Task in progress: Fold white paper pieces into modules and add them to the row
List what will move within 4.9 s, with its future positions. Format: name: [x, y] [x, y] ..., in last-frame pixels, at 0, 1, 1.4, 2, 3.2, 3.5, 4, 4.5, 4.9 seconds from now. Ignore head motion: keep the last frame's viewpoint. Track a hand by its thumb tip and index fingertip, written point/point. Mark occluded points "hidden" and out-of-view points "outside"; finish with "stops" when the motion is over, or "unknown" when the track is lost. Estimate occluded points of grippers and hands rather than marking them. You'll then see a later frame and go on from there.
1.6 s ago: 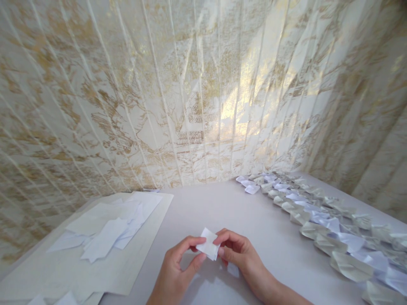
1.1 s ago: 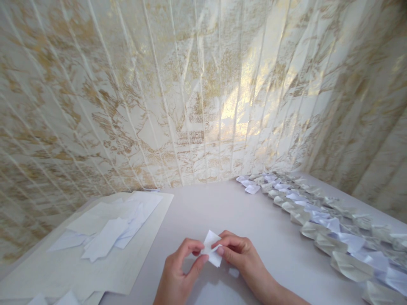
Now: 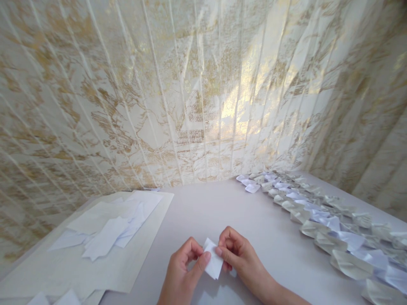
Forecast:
small folded white paper: [213, 258] [215, 259] [212, 253] [208, 250] [211, 253] [211, 252] [211, 251] [212, 247] [207, 248]
left hand: [210, 251]/[202, 265] [210, 248]/[205, 247] [206, 245]/[201, 252] [207, 244]/[214, 246] [215, 252]/[224, 264] [217, 254]/[223, 266] [213, 252]/[217, 271] [211, 252]/[216, 247] [213, 253]/[213, 246]
right hand: [215, 246]/[221, 250] [219, 244]/[212, 237] [214, 249]/[216, 248] [221, 261]/[205, 252] [215, 248]/[221, 252] [215, 248]/[217, 244] [216, 245]/[211, 245] [218, 239]/[214, 245] [214, 256]/[212, 252]

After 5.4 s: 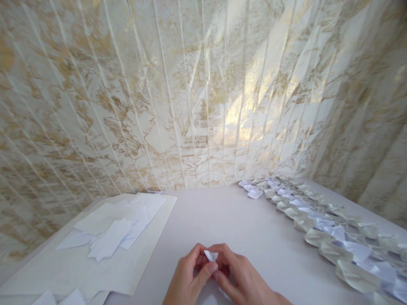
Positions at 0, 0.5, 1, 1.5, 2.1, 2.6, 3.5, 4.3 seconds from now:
small folded white paper: [211, 256] [216, 262] [216, 256] [214, 267] [218, 269] [223, 271] [216, 262] [220, 254]
left hand: [217, 261]/[214, 265] [217, 257]/[216, 261] [216, 261]/[215, 251] [220, 269]/[216, 255] [223, 272]/[218, 286] [219, 280]/[221, 268] [213, 257]/[209, 266] [217, 260]/[216, 265]
right hand: [216, 273]/[207, 258] [217, 266]/[210, 254] [221, 253]/[215, 265] [216, 257]/[217, 268] [216, 258]/[226, 271] [217, 247]/[225, 265] [216, 256]/[220, 263] [220, 254]/[225, 261]

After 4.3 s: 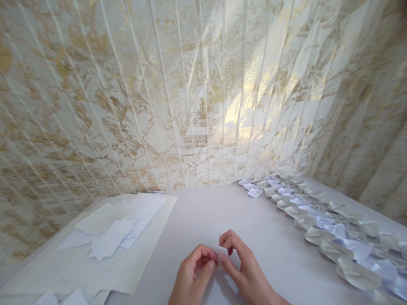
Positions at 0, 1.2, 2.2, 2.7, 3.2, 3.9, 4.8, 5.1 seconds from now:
small folded white paper: [219, 252] [213, 265] [215, 260] [212, 254] [214, 266] [214, 264] [212, 253] [213, 263]
left hand: [217, 258]/[216, 263] [215, 254]/[218, 278] [219, 261]/[220, 275] [212, 253]/[211, 249] [210, 258]/[211, 267] [212, 253]/[210, 264] [205, 248]/[206, 256] [214, 254]/[212, 255]
right hand: [220, 253]/[225, 259] [214, 258]/[224, 268] [217, 255]/[217, 257] [218, 255]/[215, 254] [215, 260]/[217, 267] [215, 258]/[216, 266] [217, 249]/[219, 263] [217, 256]/[216, 266]

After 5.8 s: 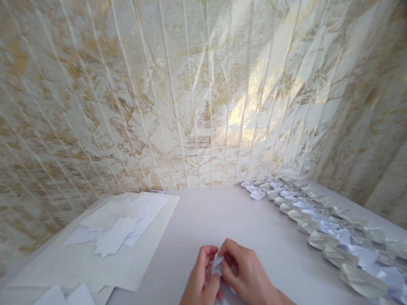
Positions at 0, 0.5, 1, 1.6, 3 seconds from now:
left hand: [222, 272]/[219, 253] [221, 263]/[219, 254] [225, 263]/[225, 258] [215, 255]/[222, 262] [204, 282]/[209, 285]
right hand: [227, 265]/[222, 264] [223, 266]/[221, 267] [227, 266]/[218, 263] [227, 263]/[218, 255] [234, 269]/[221, 263]

